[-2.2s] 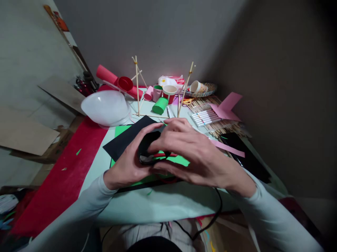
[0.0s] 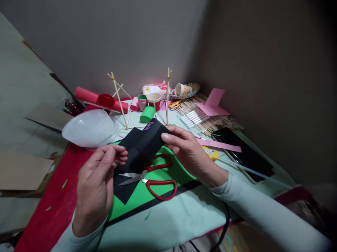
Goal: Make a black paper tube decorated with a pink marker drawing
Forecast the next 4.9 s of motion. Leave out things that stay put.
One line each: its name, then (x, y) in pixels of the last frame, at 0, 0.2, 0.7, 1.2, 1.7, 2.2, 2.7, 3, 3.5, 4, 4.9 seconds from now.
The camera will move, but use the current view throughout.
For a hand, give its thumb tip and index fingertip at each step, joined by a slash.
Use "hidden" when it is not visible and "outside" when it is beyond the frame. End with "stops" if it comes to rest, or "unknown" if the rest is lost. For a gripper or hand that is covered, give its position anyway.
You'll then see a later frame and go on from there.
black paper tube with pink drawing: (150, 139) (153, 138) (150, 140) (147, 143) (144, 146) (150, 147) (155, 139) (148, 148) (140, 152) (142, 152) (139, 156)
left hand: (117, 145)/(123, 149) (127, 149)/(133, 151) (142, 167)/(140, 157) (142, 165)/(141, 155) (135, 163)/(132, 163) (140, 165)/(132, 157) (117, 152)/(115, 157) (113, 152)/(118, 152) (135, 153)/(125, 133) (131, 152)/(130, 136) (141, 157)/(124, 135)
right hand: (160, 136)/(162, 132) (164, 133)/(167, 133) (164, 134)/(168, 137) (162, 137)/(165, 141) (151, 161)/(147, 147) (151, 158)/(149, 147) (158, 145)/(159, 143) (150, 155)/(146, 149) (145, 164)/(154, 166) (147, 161)/(152, 166) (150, 158)/(153, 159)

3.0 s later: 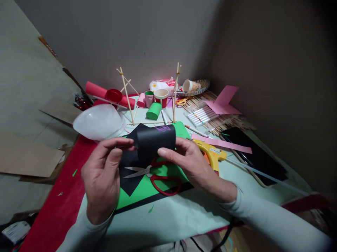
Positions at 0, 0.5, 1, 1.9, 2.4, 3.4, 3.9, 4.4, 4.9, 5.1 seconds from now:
black paper tube with pink drawing: (155, 143) (146, 146) (149, 147) (145, 150) (149, 146) (144, 142) (142, 135) (144, 135) (163, 123) (163, 118)
left hand: (121, 144)/(126, 144) (142, 147)/(133, 127) (138, 146)/(137, 130) (148, 151)/(131, 129) (122, 139)/(116, 128) (124, 144)/(124, 142) (149, 149)/(153, 118) (153, 147)/(152, 117) (144, 133)/(139, 110) (144, 131)/(140, 126)
right hand: (157, 149)/(153, 144) (151, 158)/(160, 161) (153, 156)/(159, 160) (157, 153)/(159, 154) (163, 142)/(166, 146) (153, 135)/(154, 143) (148, 136)/(153, 145) (151, 137)/(155, 144) (172, 121)/(172, 129) (177, 117)/(178, 121)

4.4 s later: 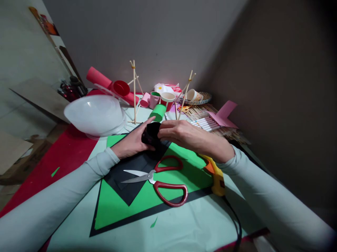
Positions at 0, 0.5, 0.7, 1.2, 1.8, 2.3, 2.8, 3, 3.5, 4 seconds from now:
black paper tube with pink drawing: (152, 135) (179, 125) (189, 119) (179, 140) (157, 151) (153, 148) (159, 161) (161, 167) (159, 170) (159, 172)
yellow hot glue gun: (215, 171) (215, 171) (215, 171) (215, 171) (215, 171) (214, 163) (228, 163) (272, 171) (233, 155) (224, 164)
left hand: (159, 150)/(160, 118) (153, 133)/(147, 108) (156, 131)/(149, 125) (171, 154)/(158, 143) (158, 161)/(150, 149) (147, 157)/(141, 149) (149, 166)/(146, 161) (152, 169)/(148, 168) (152, 168)/(148, 171) (152, 168)/(146, 172)
right hand: (162, 138)/(164, 146) (189, 125)/(187, 133) (205, 120)/(202, 124) (200, 140)/(194, 150) (195, 169)/(187, 169) (211, 169)/(221, 163) (231, 175)/(234, 171) (267, 182)/(242, 168) (208, 181)/(199, 168) (213, 190)/(202, 171)

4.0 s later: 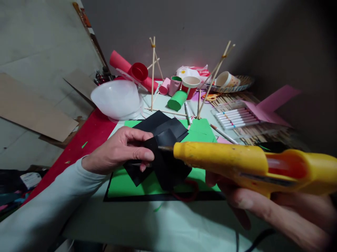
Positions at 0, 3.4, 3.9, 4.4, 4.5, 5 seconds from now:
black paper tube with pink drawing: (166, 160) (161, 146) (161, 141) (160, 138) (160, 137) (155, 131)
yellow hot glue gun: (255, 168) hidden hidden (251, 177) stops
left hand: (159, 155)/(153, 158) (158, 149)/(155, 147) (153, 145)/(156, 139) (153, 140)/(153, 136) (153, 140)/(152, 136) (147, 135)/(146, 128)

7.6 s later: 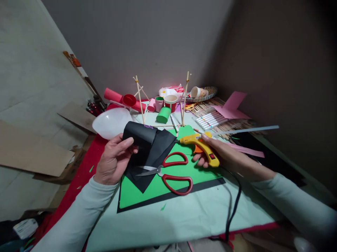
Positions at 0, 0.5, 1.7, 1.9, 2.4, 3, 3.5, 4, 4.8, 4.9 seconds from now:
black paper tube with pink drawing: (140, 137) (150, 142) (160, 146) (159, 146) (162, 149) (160, 149) (165, 144) (159, 151) (166, 137) (176, 123)
left hand: (137, 140)/(132, 136) (148, 150)/(140, 142) (158, 153)/(156, 144) (159, 153)/(157, 145) (160, 156)/(159, 148) (159, 152)/(157, 149) (149, 143)/(150, 141) (169, 167)/(154, 127) (164, 158)/(144, 126) (162, 156)/(143, 125)
right hand: (200, 136)/(194, 152) (172, 158)/(174, 150) (170, 156)/(173, 157) (171, 157)/(173, 158) (164, 159)/(168, 161) (162, 159)/(165, 158) (173, 146)/(177, 147) (156, 161)/(155, 141) (159, 144)/(161, 115) (168, 132)/(170, 106)

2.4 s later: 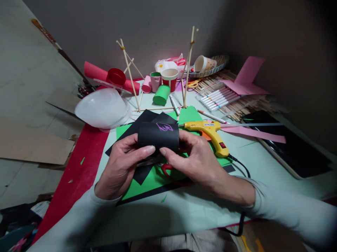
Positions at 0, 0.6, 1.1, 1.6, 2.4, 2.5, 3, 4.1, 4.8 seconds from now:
black paper tube with pink drawing: (158, 137) (156, 137) (162, 130) (154, 140) (164, 121) (176, 102) (191, 105) (178, 95) (146, 89)
left hand: (157, 146)/(155, 136) (155, 142)/(153, 137) (142, 130)/(143, 127) (168, 158)/(147, 109) (162, 147)/(135, 108) (159, 145)/(133, 107) (153, 142)/(131, 108) (177, 91)/(170, 92) (143, 83)/(142, 87)
right hand: (161, 149)/(167, 152) (158, 150)/(163, 148) (173, 133)/(178, 133) (149, 156)/(146, 128) (154, 130)/(156, 91) (166, 115)/(168, 78) (186, 118)/(184, 83) (274, 97)/(273, 101) (221, 96)/(211, 105)

